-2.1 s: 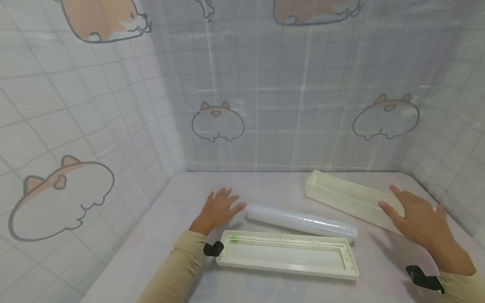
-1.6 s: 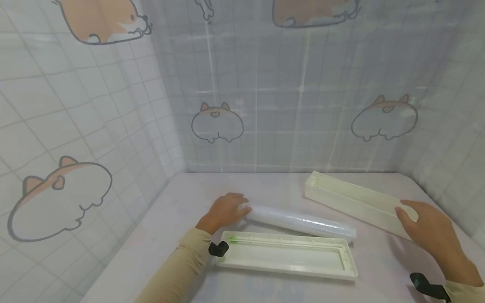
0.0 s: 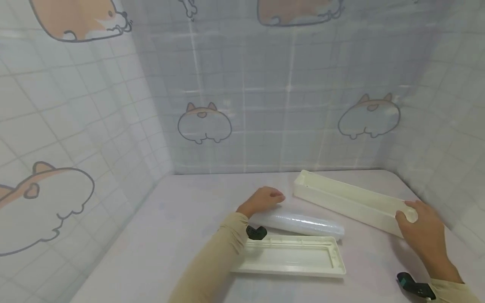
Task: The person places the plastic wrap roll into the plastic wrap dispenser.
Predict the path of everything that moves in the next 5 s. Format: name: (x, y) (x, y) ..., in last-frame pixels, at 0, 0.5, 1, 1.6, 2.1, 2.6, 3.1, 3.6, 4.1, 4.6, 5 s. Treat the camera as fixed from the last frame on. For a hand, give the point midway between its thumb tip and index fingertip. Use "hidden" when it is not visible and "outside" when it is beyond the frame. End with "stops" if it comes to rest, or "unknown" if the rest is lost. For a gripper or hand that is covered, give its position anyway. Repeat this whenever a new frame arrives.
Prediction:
cream plastic wrap dispenser box: (351, 202) (351, 202) (351, 202) (352, 202) (352, 202) (351, 202) (349, 202) (347, 200) (345, 199) (341, 198) (339, 197)
left hand: (278, 197) (284, 193) (286, 186) (291, 185) (293, 183) (291, 183) (288, 182) (287, 185) (286, 185) (280, 184) (278, 183)
right hand: (404, 209) (413, 209) (413, 210) (412, 210) (405, 212) (400, 213) (399, 212) (396, 210) (394, 210) (388, 209) (385, 206)

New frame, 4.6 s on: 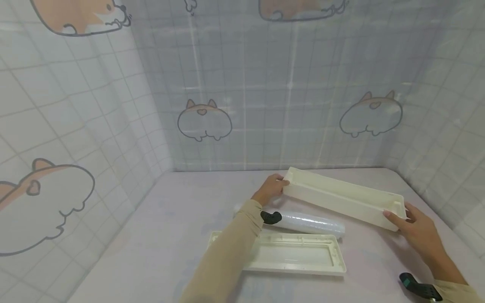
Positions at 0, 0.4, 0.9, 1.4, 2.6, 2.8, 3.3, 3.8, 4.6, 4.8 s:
cream plastic wrap dispenser box: (343, 197) (341, 196) (333, 193) (326, 191) (310, 190) (306, 191) (300, 190) (294, 190) (289, 190) (289, 190)
left hand: (281, 182) (279, 181) (274, 179) (269, 180) (253, 183) (249, 184) (244, 185) (240, 187) stops
right hand: (390, 207) (387, 205) (377, 200) (370, 196) (351, 194) (347, 194) (338, 193) (334, 193) (328, 191) (328, 191)

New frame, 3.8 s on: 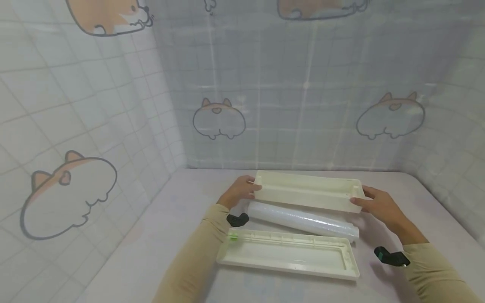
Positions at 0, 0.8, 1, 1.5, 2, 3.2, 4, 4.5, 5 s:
left hand: (253, 186) (249, 187) (249, 186) (249, 187) (249, 186) (243, 203) (243, 209) (244, 211) (246, 213)
right hand: (350, 195) (343, 193) (343, 193) (345, 192) (346, 191) (355, 216) (349, 229) (347, 234) (346, 233)

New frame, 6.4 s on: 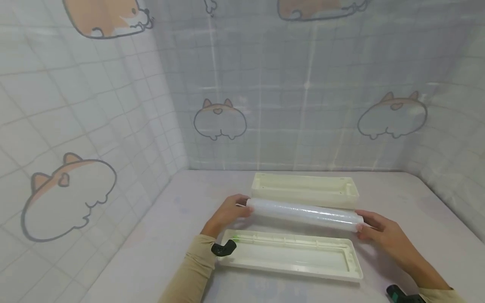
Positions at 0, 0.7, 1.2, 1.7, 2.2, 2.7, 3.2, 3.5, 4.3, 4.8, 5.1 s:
plastic wrap roll: (304, 214) (306, 207) (307, 206) (306, 199) (307, 194) (307, 185) (307, 181) stops
left hand: (245, 207) (246, 199) (247, 197) (248, 191) (250, 187) (251, 180) stops
right hand: (353, 220) (356, 216) (355, 212) (354, 203) (355, 195) (354, 188) (353, 182) (353, 181) (351, 179) stops

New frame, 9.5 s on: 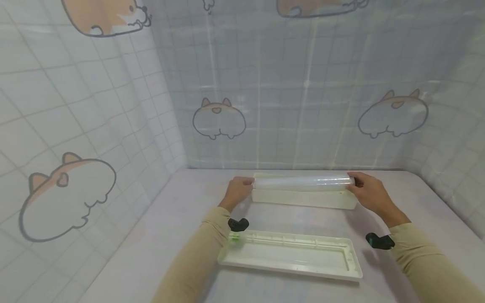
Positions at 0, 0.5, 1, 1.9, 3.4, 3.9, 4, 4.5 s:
left hand: (246, 183) (246, 184) (246, 184) (246, 186) (228, 218) (224, 224) (223, 225) (220, 231)
right hand: (343, 181) (342, 182) (343, 183) (347, 182) (341, 226) (336, 237) (335, 239) (334, 246)

